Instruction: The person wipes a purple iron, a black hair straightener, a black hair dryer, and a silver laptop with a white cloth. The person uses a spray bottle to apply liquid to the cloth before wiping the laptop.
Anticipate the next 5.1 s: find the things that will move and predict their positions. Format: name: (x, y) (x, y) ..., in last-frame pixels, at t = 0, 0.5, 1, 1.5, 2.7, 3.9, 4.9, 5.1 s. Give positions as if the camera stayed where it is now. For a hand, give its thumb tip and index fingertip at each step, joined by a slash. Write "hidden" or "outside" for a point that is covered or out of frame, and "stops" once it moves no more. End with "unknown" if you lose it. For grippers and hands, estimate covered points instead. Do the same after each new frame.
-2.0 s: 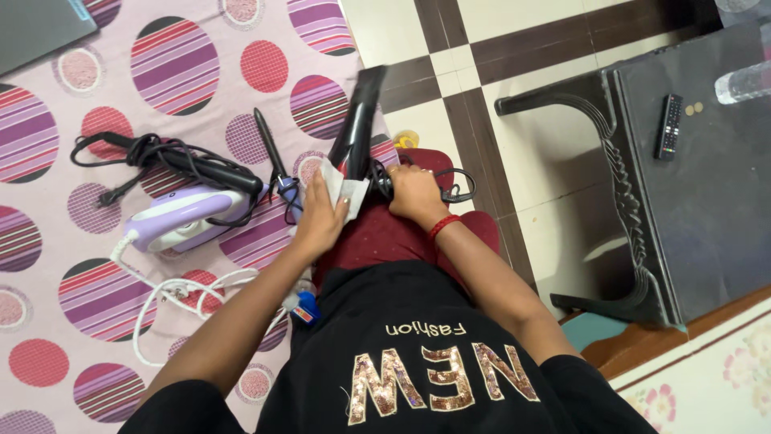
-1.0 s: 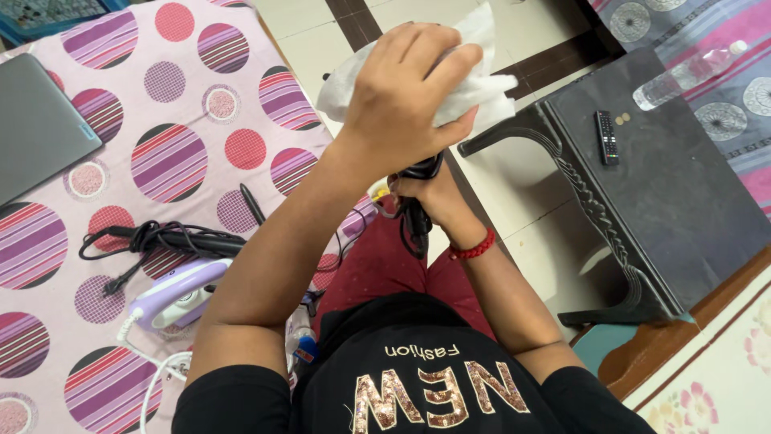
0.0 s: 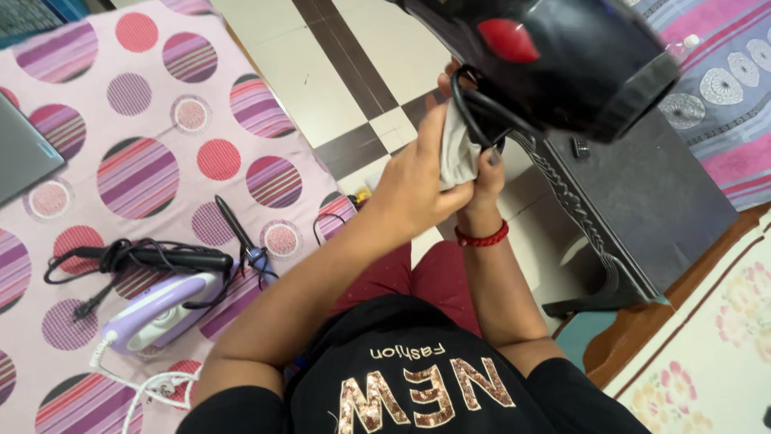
black hair dryer: (530, 54) (510, 55) (585, 69) (578, 85) (542, 98) (422, 139) (346, 255) (350, 266)
white cloth: (458, 147) (453, 146) (445, 166) (339, 138) (379, 264) (292, 130) (340, 196) (349, 206)
left hand: (464, 180)/(445, 114) (449, 175)/(440, 118) (403, 183)/(408, 164) (337, 146)/(336, 128) (425, 232)/(427, 220) (263, 147)/(279, 127) (357, 221)/(362, 205) (356, 246)/(361, 234)
right hand: (487, 153)/(459, 84) (498, 110)/(473, 91) (585, 113)/(530, 71) (583, 119)/(534, 75) (538, 125)/(505, 99) (407, 197)/(395, 180) (380, 265)/(375, 244) (379, 267)/(368, 242)

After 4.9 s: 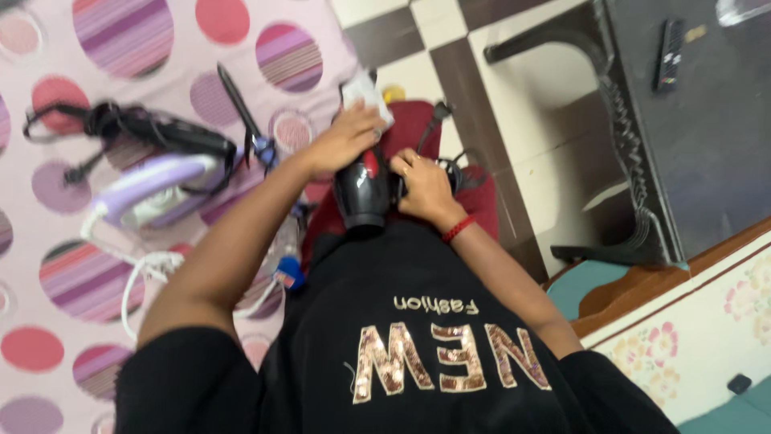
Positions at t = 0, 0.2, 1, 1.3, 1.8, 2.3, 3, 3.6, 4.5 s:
black hair dryer: (363, 171) (366, 184) (361, 167) (354, 135) (361, 161) (387, 137) (496, 45) (259, 41) (168, 65)
white cloth: (365, 99) (373, 114) (360, 76) (377, 156) (372, 75) (383, 67) outside (96, 147) (254, 201)
clear spray bottle with blue nozzle: (287, 253) (287, 253) (287, 253) (287, 253) (287, 253) (287, 253) (287, 253) (287, 253) (135, 111)
left hand: (381, 134)/(389, 115) (375, 162)/(383, 149) (366, 104)/(357, 80) (367, 205)/(383, 179) (373, 87)/(369, 67) (373, 109)/(375, 81) (426, 59)/(453, 2) (82, 183)/(66, 157) (260, 187)/(245, 161)
right hand: (399, 189)/(397, 164) (398, 190)/(390, 161) (395, 192)/(391, 165) (398, 195)/(393, 165) (399, 191)/(391, 162) (392, 151)/(404, 133) (452, 98)/(455, 50) (283, 84)/(275, 38) (301, 125)/(267, 82)

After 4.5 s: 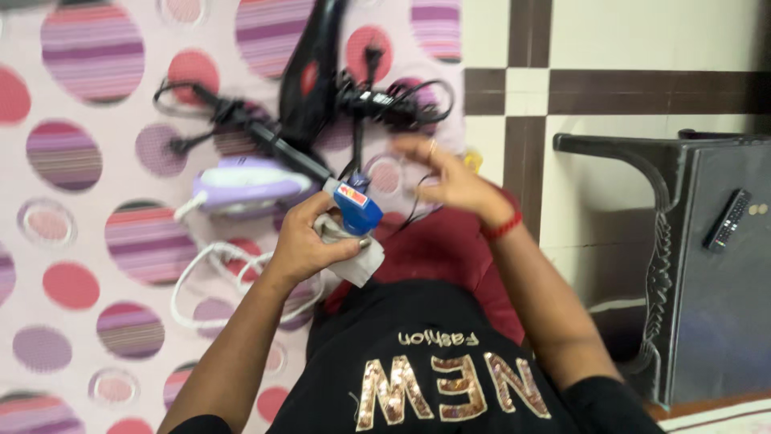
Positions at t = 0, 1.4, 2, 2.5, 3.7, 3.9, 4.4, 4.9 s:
white cloth: (355, 256) outside outside outside outside outside outside outside
clear spray bottle with blue nozzle: (347, 211) outside outside outside outside outside outside outside
left hand: (366, 246)/(359, 215) outside outside outside outside outside outside outside
right hand: (410, 190)/(397, 142) outside outside outside outside outside outside outside

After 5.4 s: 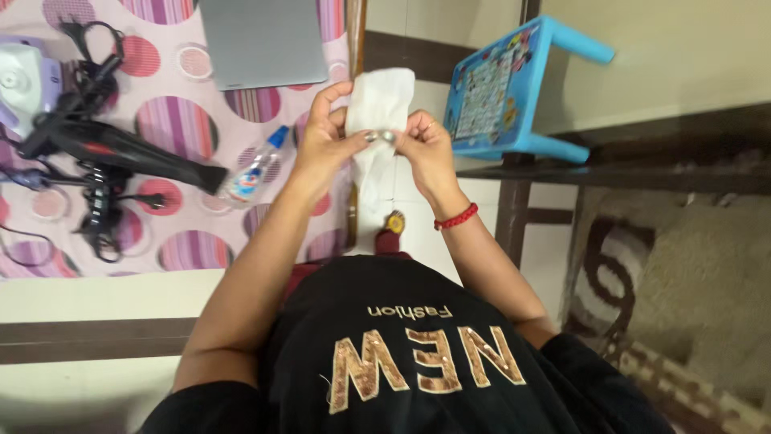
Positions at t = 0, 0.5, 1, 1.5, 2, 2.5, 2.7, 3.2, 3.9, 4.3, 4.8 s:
white cloth: (379, 115) (507, 136) outside outside outside outside outside outside (214, 53) outside outside
silver laptop: (263, 39) (263, 39) (263, 39) (263, 39) (263, 39) (263, 39) (263, 39) (263, 39) outside outside outside
left hand: (361, 133)/(354, 101) (498, 140)/(502, 105) (413, 15)/(399, 19) outside outside outside outside outside (208, 30)/(188, 52) outside outside
right hand: (394, 133)/(406, 132) (550, 99)/(547, 91) outside outside outside outside outside outside outside outside outside

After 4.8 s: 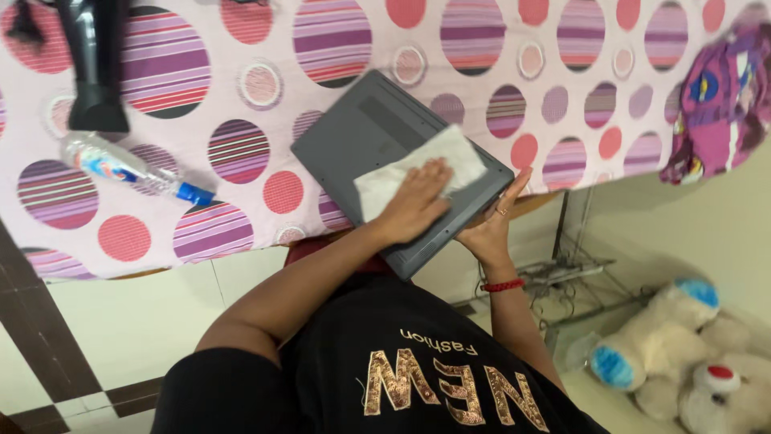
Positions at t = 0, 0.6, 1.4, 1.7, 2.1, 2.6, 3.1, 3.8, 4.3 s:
white cloth: (419, 175) (424, 204) (381, 125) (374, 150) (407, 67) (370, 167) (136, 216) (158, 169) (505, 221)
clear spray bottle with blue nozzle: (133, 169) (133, 169) (133, 169) (133, 169) (133, 169) (133, 169) (133, 169) (178, 158) (522, 261)
silver laptop: (398, 169) (407, 156) (413, 149) (413, 152) (418, 144) (410, 128) (294, 90) (333, 109) (426, 182)
left hand: (442, 203)/(446, 168) (431, 198)/(433, 168) (396, 149)/(394, 111) (401, 168)/(396, 131) (408, 94)/(402, 57) (352, 188)/(350, 165) (134, 203)/(123, 202) (200, 166)/(212, 161) (515, 260)/(505, 259)
right hand: (441, 216)/(530, 172) (466, 221)/(510, 171) (488, 162)/(473, 150) (493, 152)/(464, 143) (482, 152)/(466, 139) (451, 131)/(451, 107) (345, 154)/(282, 114) (382, 188)/(352, 158) (530, 253)/(555, 241)

